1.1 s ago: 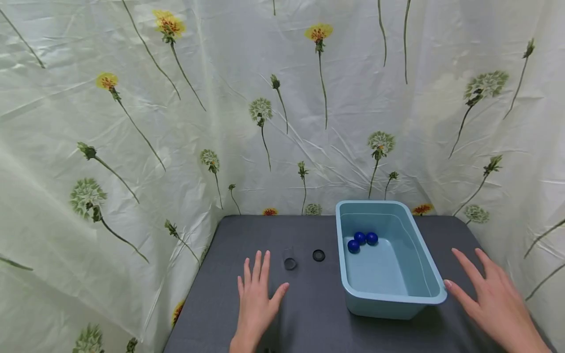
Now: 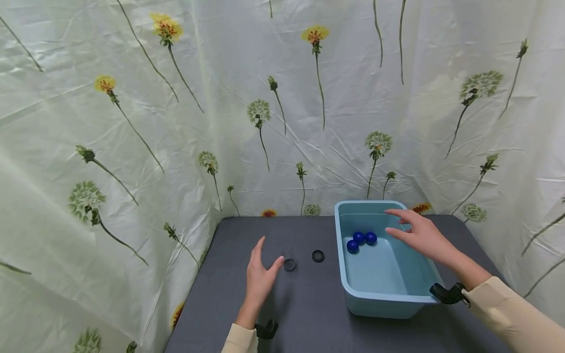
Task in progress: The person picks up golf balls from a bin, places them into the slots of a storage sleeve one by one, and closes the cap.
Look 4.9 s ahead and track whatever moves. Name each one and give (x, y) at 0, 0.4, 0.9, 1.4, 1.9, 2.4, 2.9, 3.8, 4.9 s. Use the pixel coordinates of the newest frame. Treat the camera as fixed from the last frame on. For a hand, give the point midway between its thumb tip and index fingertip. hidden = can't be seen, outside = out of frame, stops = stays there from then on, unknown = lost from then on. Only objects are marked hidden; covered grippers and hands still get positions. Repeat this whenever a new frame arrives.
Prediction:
blue golf ball: (371, 238) (371, 238) (371, 238) (371, 238) (370, 240) (370, 247) (370, 245) (369, 240) (353, 239)
left hand: (271, 249) (276, 250) (282, 251) (285, 255) (287, 255) (289, 256) (286, 256) (288, 257) (296, 262)
right hand: (386, 222) (372, 222) (363, 232) (364, 234) (368, 240) (371, 248) (370, 247) (368, 244) (349, 239)

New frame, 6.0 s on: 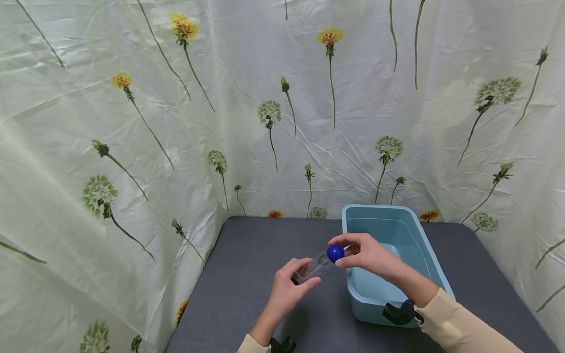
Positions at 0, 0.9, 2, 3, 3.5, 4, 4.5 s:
blue golf ball: (335, 254) (297, 279) (295, 278) stops
left hand: (315, 271) (312, 270) (306, 269) stops
right hand: (330, 254) (338, 247) (353, 229) (356, 246) (357, 259) stops

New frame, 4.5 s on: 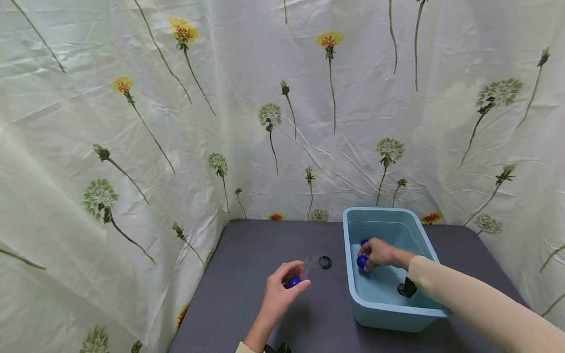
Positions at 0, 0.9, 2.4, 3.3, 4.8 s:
blue golf ball: (362, 261) (367, 250) (351, 253) (332, 260) (306, 281)
right hand: (361, 265) (363, 253) (346, 254) (326, 261) (334, 245)

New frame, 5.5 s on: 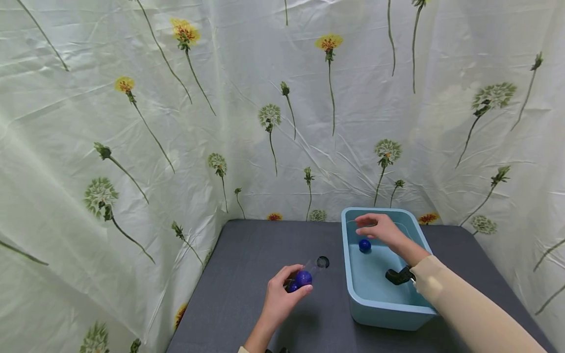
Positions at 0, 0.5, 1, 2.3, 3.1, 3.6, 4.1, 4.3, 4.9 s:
blue golf ball: (365, 245) (365, 245) (365, 245) (362, 257) (362, 251) (365, 249) (368, 245) (369, 245) (355, 251)
right hand: (355, 226) (360, 233) (364, 240) (361, 259) (362, 255) (363, 253) (365, 247) (365, 247) (351, 253)

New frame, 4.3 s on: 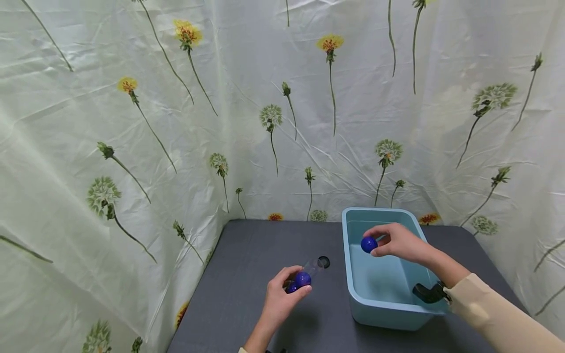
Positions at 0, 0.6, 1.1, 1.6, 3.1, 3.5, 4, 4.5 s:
blue golf ball: (292, 288) (294, 289) (294, 290) (293, 292) (282, 295) (272, 295) stops
blue golf ball: (303, 280) (305, 281) (304, 282) (303, 284) (291, 287) (279, 287) stops
blue golf ball: (369, 244) (355, 250) (336, 261) (325, 265) (300, 277) (287, 276) stops
clear plastic storage sleeve: (304, 278) (305, 279) (305, 280) (303, 282) (292, 286) (280, 285) stops
left hand: (304, 279) (306, 280) (307, 281) (306, 283) (293, 286) (282, 285) stops
right hand: (366, 247) (352, 252) (332, 263) (320, 268) (313, 270) (304, 271) (305, 265) (320, 261)

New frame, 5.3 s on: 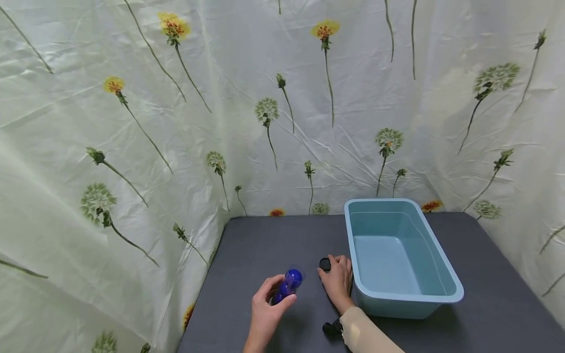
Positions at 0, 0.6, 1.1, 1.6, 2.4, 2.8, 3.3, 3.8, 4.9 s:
blue golf ball: (278, 298) (279, 297) (278, 294) (281, 292) (288, 296) (290, 297) (289, 299) (291, 297) hidden
blue golf ball: (285, 289) (286, 288) (285, 285) (288, 284) (296, 288) (298, 291) (298, 292) (299, 288) (296, 281)
blue golf ball: (293, 278) (295, 278) (293, 275) (297, 273) (305, 280) (307, 285) (306, 284) (307, 281) (302, 273)
clear plastic storage sleeve: (286, 287) (287, 286) (286, 283) (289, 282) (297, 287) (298, 290) (298, 291) (299, 288) (298, 278)
round black cap: (325, 264) (323, 272) (316, 269) (315, 273) (316, 275) (317, 280) (316, 278) (316, 274) (311, 263)
left hand: (288, 287) (289, 286) (287, 283) (291, 282) (300, 287) (303, 291) (301, 291) (303, 288) (302, 278)
right hand: (321, 264) (318, 273) (310, 271) (307, 276) (306, 277) (307, 285) (305, 284) (306, 278) (303, 268)

